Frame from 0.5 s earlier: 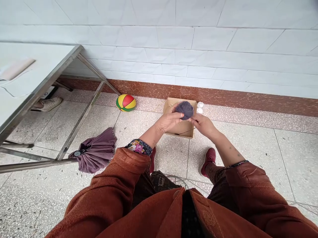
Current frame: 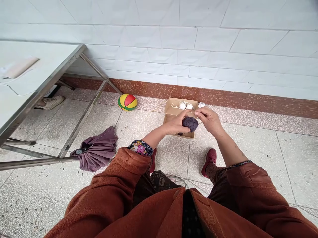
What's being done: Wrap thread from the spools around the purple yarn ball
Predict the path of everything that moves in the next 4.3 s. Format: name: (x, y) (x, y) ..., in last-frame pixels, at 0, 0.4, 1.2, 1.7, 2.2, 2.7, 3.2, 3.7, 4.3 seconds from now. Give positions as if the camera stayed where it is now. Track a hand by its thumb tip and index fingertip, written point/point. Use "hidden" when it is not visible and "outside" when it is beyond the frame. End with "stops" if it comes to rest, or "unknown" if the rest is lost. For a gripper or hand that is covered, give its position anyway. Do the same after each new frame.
purple yarn ball: (190, 124) (177, 106) (183, 108) (193, 124) (182, 111) (189, 115) (188, 125) (182, 111) (189, 117)
left hand: (189, 131)/(193, 111) (182, 110)/(180, 102) (186, 110)/(184, 103) (190, 129)/(197, 111) (185, 118)/(182, 103) (191, 123)/(193, 107) (188, 133)/(194, 115) (188, 118)/(184, 105) (190, 122)/(192, 108)
right hand: (193, 112)/(193, 116) (185, 120)/(186, 123) (188, 120)/(188, 124) (194, 111)/(194, 115) (188, 122)/(188, 125) (192, 118)/(191, 121) (192, 114)/(191, 118) (187, 123)/(186, 126) (193, 115)/(192, 118)

